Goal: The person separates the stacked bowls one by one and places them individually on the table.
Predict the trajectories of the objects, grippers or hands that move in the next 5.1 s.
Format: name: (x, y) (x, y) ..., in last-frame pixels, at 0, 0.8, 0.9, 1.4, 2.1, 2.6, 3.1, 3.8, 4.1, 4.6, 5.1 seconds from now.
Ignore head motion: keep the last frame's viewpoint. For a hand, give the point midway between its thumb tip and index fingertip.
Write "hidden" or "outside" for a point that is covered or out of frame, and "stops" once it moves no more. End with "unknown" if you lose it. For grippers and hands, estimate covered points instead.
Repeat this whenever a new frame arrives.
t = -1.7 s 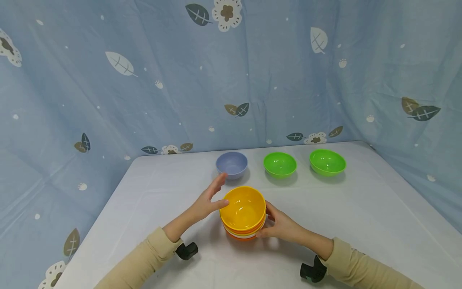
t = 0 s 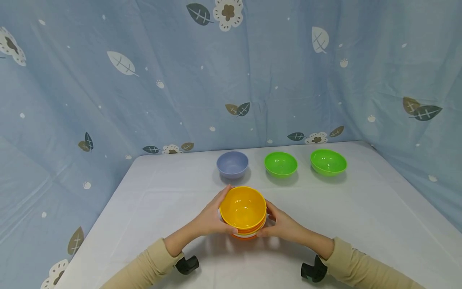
yellow plastic bowl: (243, 208) (242, 201) (241, 200) (234, 192) (223, 182) (212, 174) (203, 169) (195, 165) (193, 164) (192, 164) (189, 166)
left hand: (234, 207) (232, 199) (231, 198) (225, 191) (213, 182) (202, 175) (191, 170) (183, 166) (181, 164) stops

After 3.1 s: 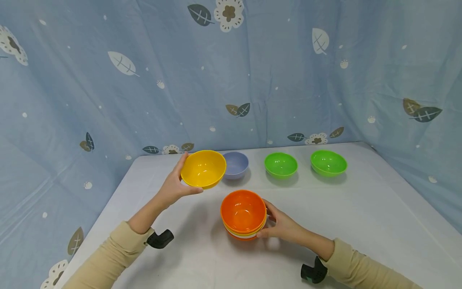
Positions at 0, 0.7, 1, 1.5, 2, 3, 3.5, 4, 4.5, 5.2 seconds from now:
yellow plastic bowl: (204, 169) (196, 165) (194, 164) (193, 164) (190, 166) (189, 171) stops
left hand: (192, 170) (184, 166) (182, 165) (181, 165) (179, 166) (178, 172) (179, 173) (178, 173) (178, 172) (174, 174)

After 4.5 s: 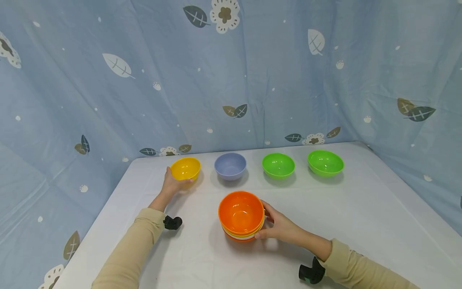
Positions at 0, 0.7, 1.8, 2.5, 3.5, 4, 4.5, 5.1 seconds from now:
orange plastic bowl: (241, 212) (241, 212) (241, 212) (241, 212) (242, 212) (242, 212) (244, 207) (253, 200)
left hand: (175, 174) (172, 176) (196, 199) (221, 217) (230, 220) stops

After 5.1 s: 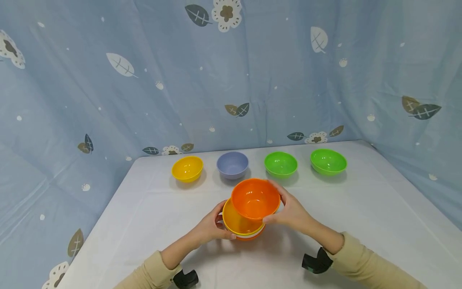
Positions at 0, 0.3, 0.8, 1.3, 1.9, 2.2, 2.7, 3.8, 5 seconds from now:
orange plastic bowl: (256, 199) (263, 197) (279, 194) (294, 190) (314, 189) (326, 190) (338, 194) (347, 197) (347, 198)
right hand: (263, 200) (271, 197) (288, 193) (303, 190) (325, 190) (336, 192) (350, 195) (358, 198) (358, 201)

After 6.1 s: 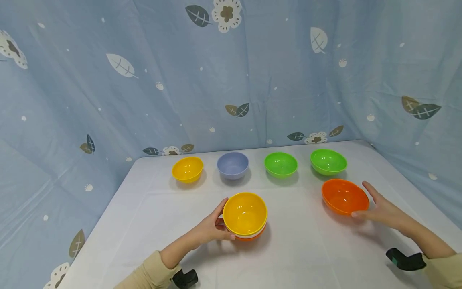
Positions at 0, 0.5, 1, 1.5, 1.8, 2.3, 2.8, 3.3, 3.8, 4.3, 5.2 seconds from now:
right hand: (360, 197) (349, 192) (324, 195) (300, 199) (289, 201) (274, 203) (264, 207) (256, 212) (249, 216) (249, 216) (255, 208)

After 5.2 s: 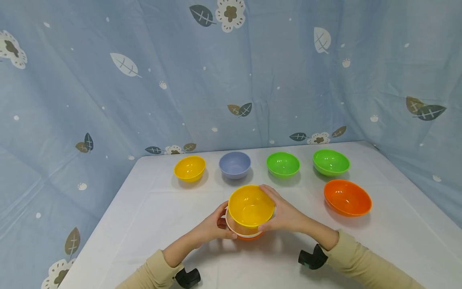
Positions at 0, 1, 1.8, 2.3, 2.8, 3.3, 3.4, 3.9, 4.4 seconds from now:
yellow plastic bowl: (251, 206) (274, 191) (285, 193) (288, 197) (288, 201) stops
right hand: (257, 207) (280, 193) (292, 194) (295, 198) (295, 201) (295, 204) (295, 204) stops

